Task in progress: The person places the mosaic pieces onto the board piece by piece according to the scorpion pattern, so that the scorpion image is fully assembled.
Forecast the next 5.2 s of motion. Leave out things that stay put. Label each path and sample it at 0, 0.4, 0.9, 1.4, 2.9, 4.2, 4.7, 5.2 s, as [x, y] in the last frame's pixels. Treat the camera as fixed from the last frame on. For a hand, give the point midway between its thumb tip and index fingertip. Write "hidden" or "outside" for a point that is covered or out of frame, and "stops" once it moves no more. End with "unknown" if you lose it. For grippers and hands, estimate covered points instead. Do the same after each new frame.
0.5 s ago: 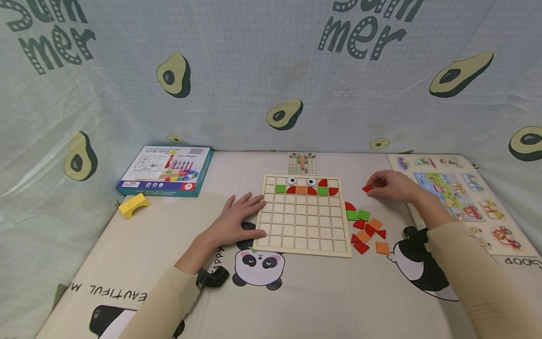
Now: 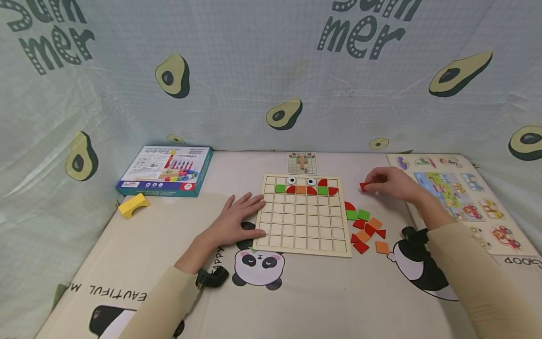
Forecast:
red quarter-circle mosaic piece: [364, 186] [350, 181] [326, 177] [306, 175] [285, 175] [281, 177] stops
right hand: [361, 187] [346, 182] [323, 178] [303, 176] [280, 172] [276, 174] [277, 178] [277, 180]

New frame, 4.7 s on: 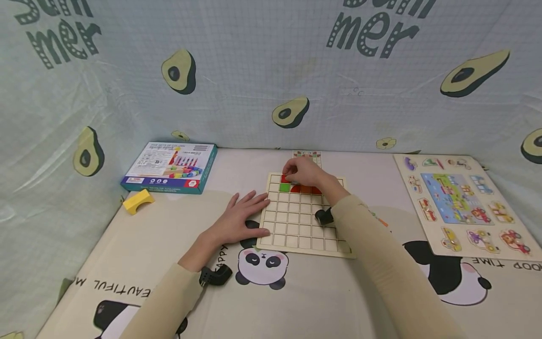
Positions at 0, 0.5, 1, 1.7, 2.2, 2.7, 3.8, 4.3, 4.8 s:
right hand: [282, 177] [282, 179] [284, 180] [296, 173] [316, 183] [339, 199] [350, 209] [351, 208] [353, 204]

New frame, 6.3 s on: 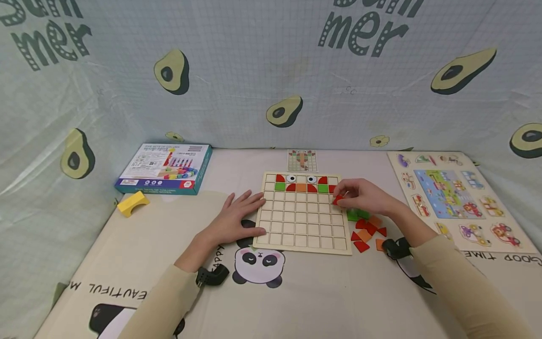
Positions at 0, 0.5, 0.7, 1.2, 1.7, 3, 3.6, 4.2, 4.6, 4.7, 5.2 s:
red quarter-circle mosaic piece: [337, 200] [331, 200] [327, 199] [316, 196] [307, 193] [271, 184] stops
right hand: [332, 201] [326, 201] [322, 201] [312, 198] [303, 193] [268, 181] [265, 183] [268, 185] [268, 186] [268, 186] [281, 183]

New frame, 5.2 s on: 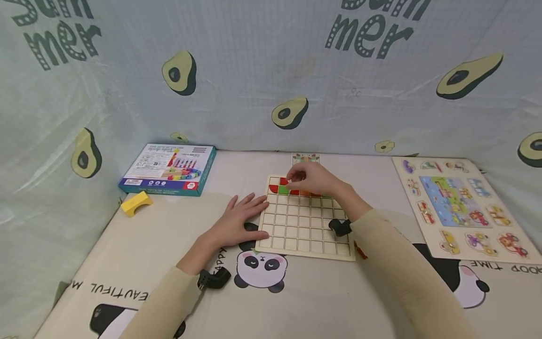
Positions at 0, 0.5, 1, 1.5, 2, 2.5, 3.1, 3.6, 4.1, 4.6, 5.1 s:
green square mosaic piece: [367, 219] [367, 219] [367, 219] [367, 219] [367, 219] [369, 219] [368, 212] [334, 200] [303, 194] [293, 198] [292, 199]
right hand: [284, 186] [310, 192] [339, 207] [358, 216] [361, 218] [364, 219] [362, 210] [329, 197] [298, 192] [289, 195] [289, 198]

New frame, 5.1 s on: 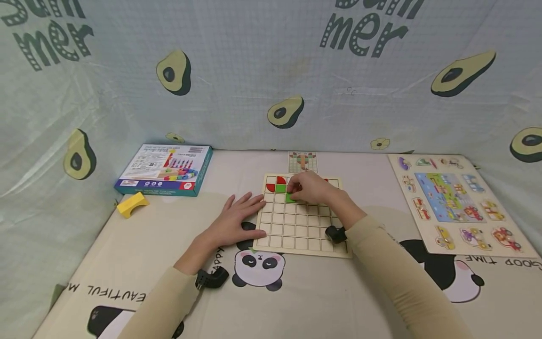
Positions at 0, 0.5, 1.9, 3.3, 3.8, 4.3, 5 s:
green square mosaic piece: hidden hidden [352, 217] [349, 209] [324, 200] [313, 199] [313, 200]
right hand: [286, 197] [292, 194] [346, 217] [345, 207] [319, 197] [308, 196] [310, 196]

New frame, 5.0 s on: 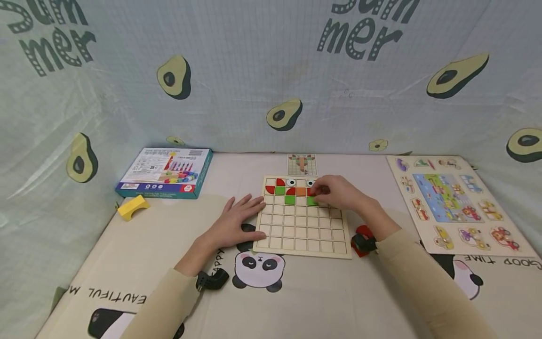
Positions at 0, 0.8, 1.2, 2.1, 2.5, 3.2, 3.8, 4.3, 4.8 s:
orange square mosaic piece: [377, 227] [377, 227] [377, 227] [377, 228] [367, 218] [330, 202] [302, 196] [301, 201] [302, 201]
right hand: [309, 198] [353, 209] [366, 223] [371, 226] [362, 216] [325, 200] [297, 195] [295, 198] [304, 197]

